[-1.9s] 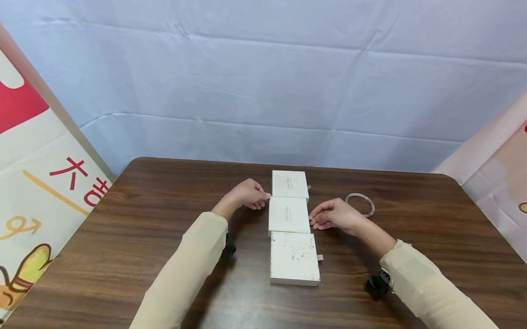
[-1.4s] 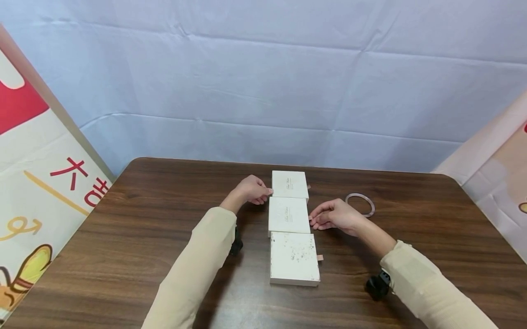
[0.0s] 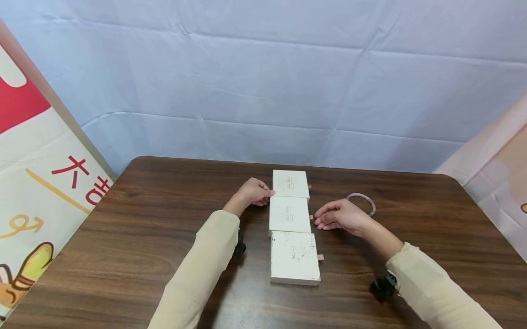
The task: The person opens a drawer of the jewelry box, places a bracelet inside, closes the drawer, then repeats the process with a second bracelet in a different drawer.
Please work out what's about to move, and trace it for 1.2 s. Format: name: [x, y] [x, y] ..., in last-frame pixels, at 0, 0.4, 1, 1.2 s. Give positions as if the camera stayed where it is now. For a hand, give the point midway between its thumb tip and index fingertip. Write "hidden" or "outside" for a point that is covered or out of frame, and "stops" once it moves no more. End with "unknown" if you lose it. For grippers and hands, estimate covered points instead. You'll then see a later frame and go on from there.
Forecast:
right hand: [324, 218] [324, 217] [326, 198] [324, 192]

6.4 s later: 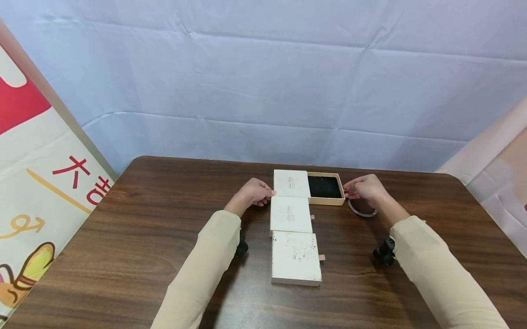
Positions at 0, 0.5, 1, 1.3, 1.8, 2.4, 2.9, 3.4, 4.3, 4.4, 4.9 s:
pale translucent bangle bracelet: [362, 206] [362, 206] [362, 206] [362, 206] [362, 206] [362, 205] [362, 206] [363, 207] [368, 200] [369, 198] [362, 190]
right hand: [352, 188] [359, 182] [372, 184] [374, 187] [375, 192] [374, 196] [376, 200] [377, 203] [384, 194] [385, 193] [380, 184]

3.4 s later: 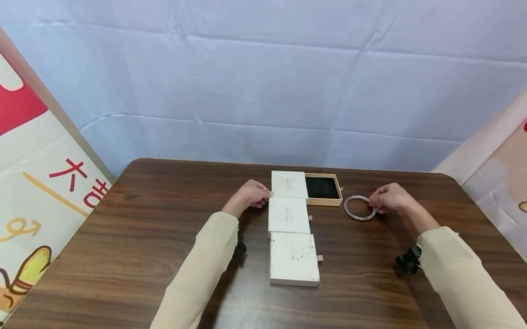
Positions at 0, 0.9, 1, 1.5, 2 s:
pale translucent bangle bracelet: [360, 207] [365, 200] [366, 199] [359, 190] [347, 186]
right hand: [374, 203] [381, 195] [381, 193] [376, 184] [365, 180]

